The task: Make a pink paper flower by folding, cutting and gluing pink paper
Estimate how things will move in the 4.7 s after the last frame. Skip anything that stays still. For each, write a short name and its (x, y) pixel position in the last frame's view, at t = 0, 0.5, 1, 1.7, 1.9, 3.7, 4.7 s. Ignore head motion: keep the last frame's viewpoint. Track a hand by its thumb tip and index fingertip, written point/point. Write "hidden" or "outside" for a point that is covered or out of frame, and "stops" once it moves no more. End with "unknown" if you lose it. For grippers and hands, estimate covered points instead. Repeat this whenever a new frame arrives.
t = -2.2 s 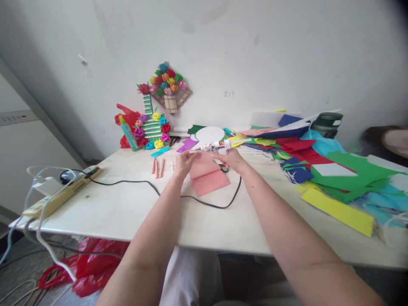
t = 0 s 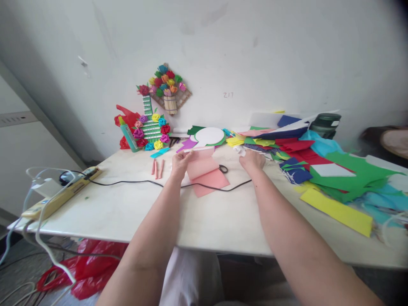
white hot glue gun: (244, 153) (242, 157) (232, 153) (234, 156) (236, 159) (241, 142) (240, 160)
right hand: (242, 157)/(245, 156) (245, 163)/(246, 160) (237, 157)/(236, 152) (240, 160)/(238, 156) (240, 163)/(242, 158) (246, 151)/(247, 146) (247, 166)/(246, 160)

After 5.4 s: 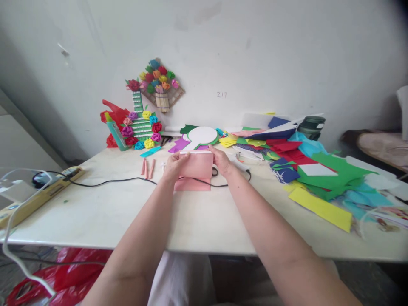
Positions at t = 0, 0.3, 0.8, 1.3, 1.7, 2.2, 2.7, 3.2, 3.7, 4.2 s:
left hand: (189, 155)/(188, 159) (190, 155)/(190, 159) (192, 156)/(192, 157) (193, 157)/(193, 158) (190, 156)/(190, 158) (184, 153)/(183, 155) (187, 155)/(187, 157) (189, 156)/(188, 158) (189, 162)/(194, 151) (192, 163)/(196, 156)

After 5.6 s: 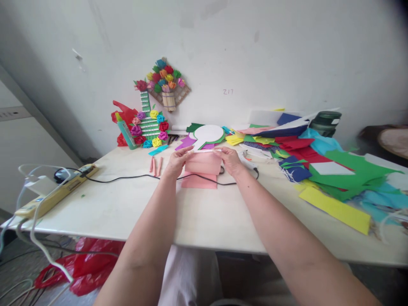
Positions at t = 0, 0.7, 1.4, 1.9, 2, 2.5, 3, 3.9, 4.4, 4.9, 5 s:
left hand: (193, 153)/(194, 147) (196, 158)/(198, 151) (198, 160)/(199, 154) (198, 160)/(198, 155) (198, 160)/(198, 154) (198, 158)/(199, 153) (199, 159)/(197, 153) (202, 157)/(199, 153) (200, 155)/(198, 151) (203, 157)/(200, 153) (202, 157)/(200, 154)
right hand: (214, 152)/(213, 150) (212, 154)/(211, 152) (209, 160)/(205, 156) (207, 160)/(204, 158) (207, 161)/(204, 158) (206, 162)/(202, 160) (206, 161)/(202, 159) (208, 154)/(219, 160) (210, 153)/(220, 160) (204, 158)/(201, 157) (204, 158)/(201, 158)

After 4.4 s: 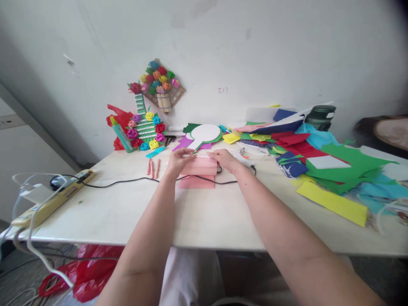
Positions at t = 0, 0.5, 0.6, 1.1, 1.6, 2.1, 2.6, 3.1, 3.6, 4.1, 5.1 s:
left hand: (197, 155)/(194, 151) (199, 157)/(197, 153) (199, 158)/(197, 154) (196, 157)/(194, 156) (194, 153)/(192, 154) (193, 155)/(190, 155) (189, 150)/(191, 152) (195, 157)/(194, 160) (196, 156)/(196, 159) stops
right hand: (207, 153)/(217, 160) (201, 158)/(198, 158) (201, 158)/(199, 158) (203, 158)/(201, 158) (202, 157)/(200, 156) (201, 159)/(198, 157) (201, 159)/(198, 158) (201, 158)/(198, 157) (204, 156)/(204, 157) (204, 158)/(203, 157) (207, 152)/(208, 156)

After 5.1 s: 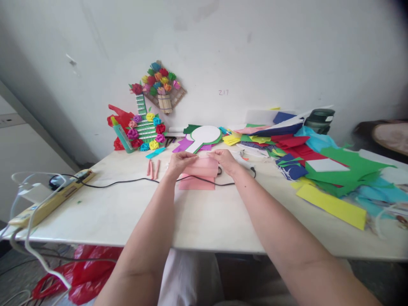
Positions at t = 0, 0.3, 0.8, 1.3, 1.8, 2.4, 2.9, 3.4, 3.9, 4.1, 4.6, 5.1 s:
right hand: (207, 153)/(209, 158) (208, 155)/(208, 155) (208, 154)/(207, 152) (207, 155)/(207, 153) (207, 156)/(207, 153) (207, 157)/(207, 154) (202, 161)/(200, 161) (201, 161)/(198, 162) (202, 161)/(198, 162) (201, 160)/(199, 161) stops

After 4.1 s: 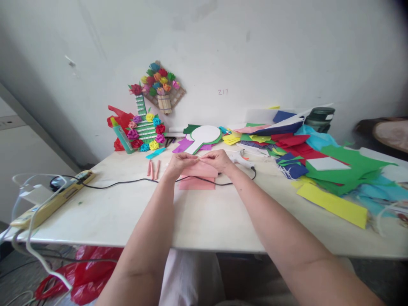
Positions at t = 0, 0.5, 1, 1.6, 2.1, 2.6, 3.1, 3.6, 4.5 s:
right hand: (201, 160)/(199, 160) (201, 161)/(200, 159) (201, 161)/(201, 160) (204, 160)/(203, 156) (209, 153)/(208, 153) (205, 154)/(206, 160) (203, 159)/(205, 163) (203, 159)/(215, 163) (203, 160)/(206, 164)

